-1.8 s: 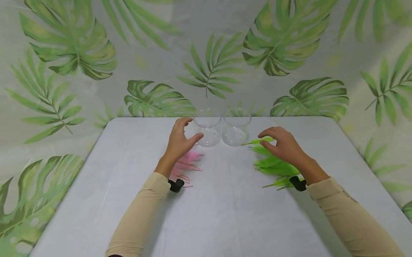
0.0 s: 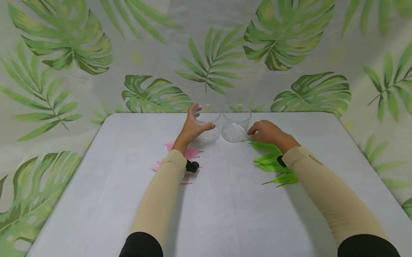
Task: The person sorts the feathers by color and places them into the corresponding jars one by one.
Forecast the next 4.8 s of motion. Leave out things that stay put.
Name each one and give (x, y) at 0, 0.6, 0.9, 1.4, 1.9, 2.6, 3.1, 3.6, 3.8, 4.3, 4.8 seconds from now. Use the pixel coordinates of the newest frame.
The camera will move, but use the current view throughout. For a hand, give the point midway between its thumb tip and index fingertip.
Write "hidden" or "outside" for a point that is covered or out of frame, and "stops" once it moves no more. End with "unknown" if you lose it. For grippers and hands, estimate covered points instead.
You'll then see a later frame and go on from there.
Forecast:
narrow green feather: hidden hidden hidden (269, 119) (276, 123) (273, 120) (268, 105) (243, 94) (233, 94) (214, 107) (211, 114)
right hand: (251, 136) (250, 141) (250, 141) (261, 122) (268, 106) (272, 98) (268, 83) (248, 69) (238, 70) (221, 85) (215, 94)

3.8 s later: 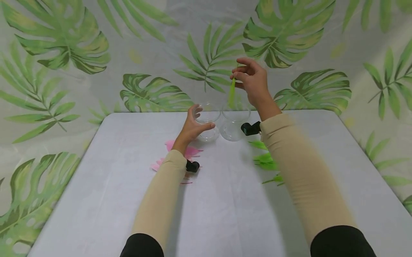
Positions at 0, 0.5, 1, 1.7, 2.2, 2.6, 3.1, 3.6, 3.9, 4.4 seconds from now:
narrow green feather: (232, 92) (213, 106) (211, 113) (209, 114) (208, 115) (209, 128) stops
right hand: (237, 68) (220, 83) (214, 92) (212, 95) (211, 97) (218, 96) (258, 106) (261, 136) (255, 140) (254, 143)

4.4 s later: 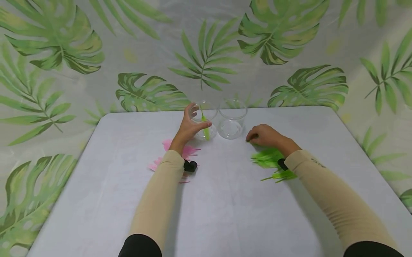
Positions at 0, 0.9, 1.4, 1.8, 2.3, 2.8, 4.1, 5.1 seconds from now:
green feather: hidden hidden (272, 128) (280, 117) (270, 101) (242, 87) (210, 108) (206, 115)
right hand: (251, 141) (252, 137) (257, 121) (267, 102) (263, 83) (248, 65) (217, 89) (208, 98)

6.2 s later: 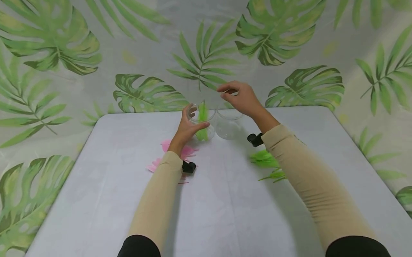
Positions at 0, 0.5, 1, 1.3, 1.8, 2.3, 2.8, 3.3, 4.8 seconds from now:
green feather: (266, 151) (266, 151) (266, 151) (266, 151) (255, 156) (277, 134) (274, 127) (270, 117) (204, 101)
right hand: (222, 95) (257, 129) (255, 158) (253, 161) (251, 161) (265, 132) (272, 121) (268, 108) (211, 79)

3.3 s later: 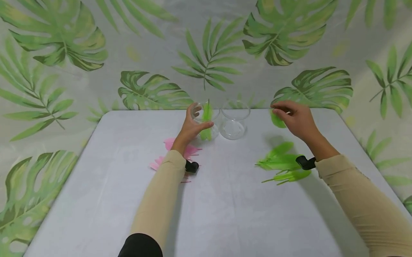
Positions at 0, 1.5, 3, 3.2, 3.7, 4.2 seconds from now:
green feather: (278, 119) (209, 101) (205, 112) (206, 113) (206, 118) (206, 118)
right hand: (274, 109) (217, 78) (209, 94) (210, 92) (228, 94) (269, 130)

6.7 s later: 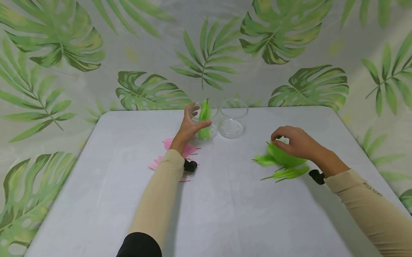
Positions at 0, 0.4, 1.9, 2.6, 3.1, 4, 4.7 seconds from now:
green feather: (279, 141) (279, 141) (232, 84) (200, 107) (201, 111) (202, 113) (199, 121)
right hand: (275, 143) (278, 137) (238, 65) (207, 90) (206, 94) (207, 97) (234, 104)

